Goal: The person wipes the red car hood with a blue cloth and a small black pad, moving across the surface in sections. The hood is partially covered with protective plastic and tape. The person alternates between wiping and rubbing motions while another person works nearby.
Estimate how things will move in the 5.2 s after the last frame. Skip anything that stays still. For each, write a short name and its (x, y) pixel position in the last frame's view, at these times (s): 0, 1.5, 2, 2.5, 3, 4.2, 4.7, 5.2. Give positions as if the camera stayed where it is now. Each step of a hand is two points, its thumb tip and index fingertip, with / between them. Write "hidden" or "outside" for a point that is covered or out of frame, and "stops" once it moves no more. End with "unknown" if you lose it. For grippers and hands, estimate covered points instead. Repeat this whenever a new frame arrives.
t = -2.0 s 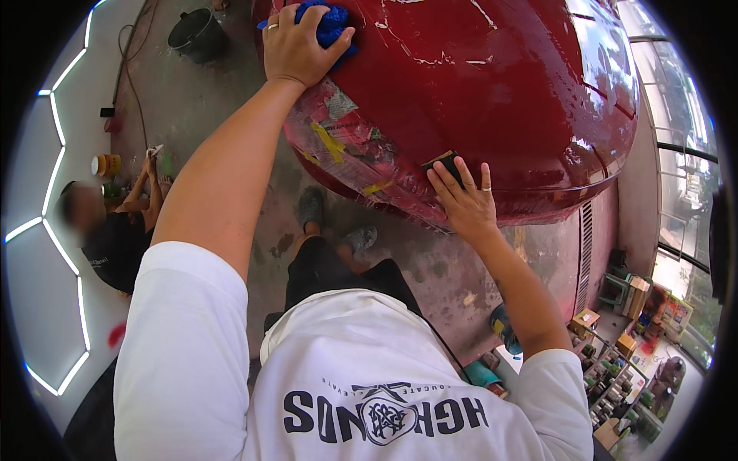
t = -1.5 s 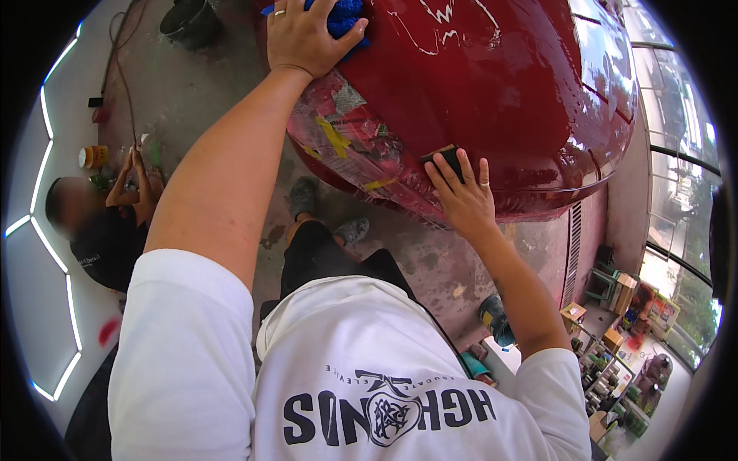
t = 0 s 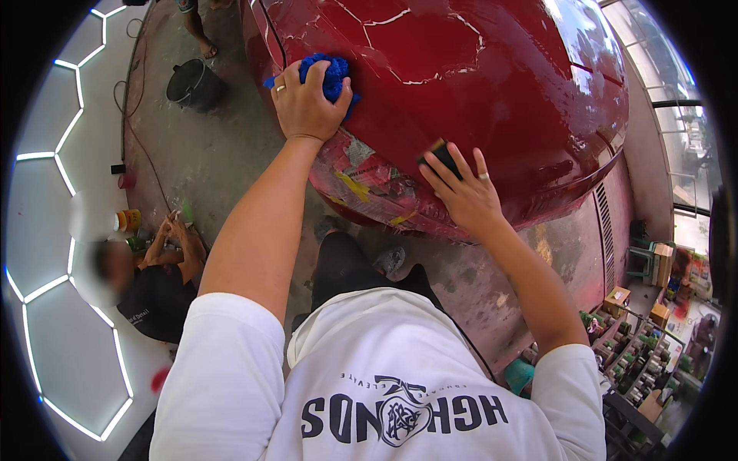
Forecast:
blue cloth: (326, 76) (249, 134) (242, 146) (238, 147) (237, 148) (262, 125) (247, 145) (240, 180)
small black sanding pad: (438, 158) (325, 75) (343, 96) (316, 39) (318, 72) (309, 15) (375, 120) (366, 113)
left hand: (345, 80)/(326, 62) (217, 117)/(233, 112) (217, 126)/(231, 122) (214, 127)/(228, 124) (210, 126)/(229, 124) (232, 100)/(259, 95) (214, 131)/(235, 120) (200, 170)/(222, 155)
right hand: (432, 192)/(419, 165) (328, 115)/(316, 86) (338, 132)/(328, 101) (298, 70)/(306, 39) (299, 106)/(305, 73) (307, 46)/(300, 23) (379, 156)/(361, 127) (365, 152)/(352, 122)

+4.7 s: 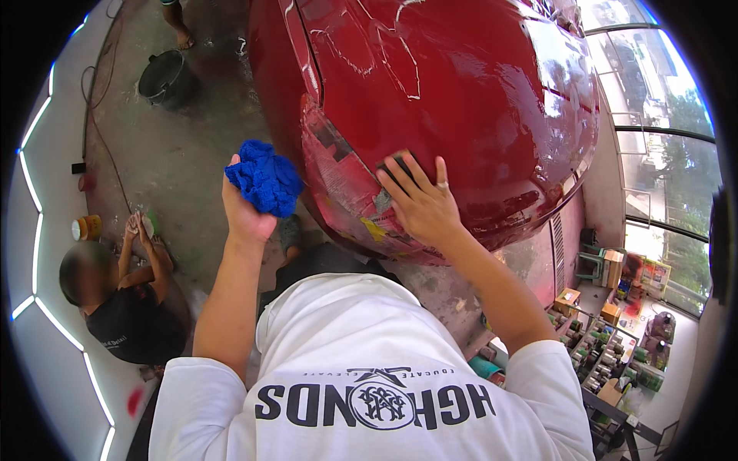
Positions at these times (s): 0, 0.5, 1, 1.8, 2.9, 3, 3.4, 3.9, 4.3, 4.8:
blue cloth: (266, 179) (261, 217) (236, 197) (255, 178) (417, 185) (425, 167) (488, 84) stops
small black sanding pad: (397, 167) (390, 161) (390, 159) (362, 82) (498, 282) (500, 269) (500, 263) (481, 273) (466, 280) (481, 330)
left hand: (231, 161)/(259, 152) (219, 208)/(247, 193) (192, 185)/(218, 172) (216, 144)/(242, 145) (446, 209)/(441, 182) (457, 188)/(444, 161) (563, 196)/(557, 154) (353, 256)/(354, 252) (328, 243)/(334, 240) (340, 245)/(346, 245)
right hand: (396, 202)/(383, 173) (384, 198)/(376, 167) (378, 188)/(371, 155) (351, 123)/(349, 87) (501, 289)/(501, 285) (503, 275)/(502, 272) (506, 265)/(510, 253) (475, 307)/(474, 306) (464, 281)/(464, 282) (487, 325)/(491, 331)

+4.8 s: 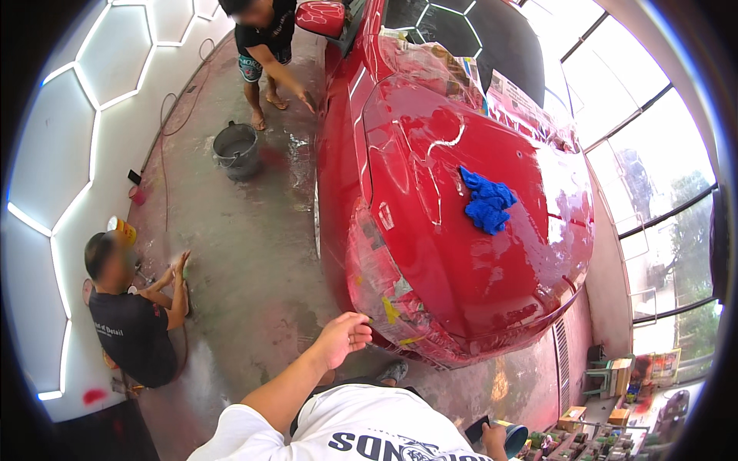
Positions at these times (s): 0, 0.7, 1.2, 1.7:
small black sanding pad: (477, 430) (490, 402) (409, 341) (369, 415)
left hand: (360, 317)/(365, 319) (363, 326)/(364, 327) (404, 345)/(402, 340) (382, 416)/(374, 421)
right hand: (483, 424)/(487, 431) (489, 411)/(495, 406) (437, 335)/(442, 311) (468, 225)/(474, 204)

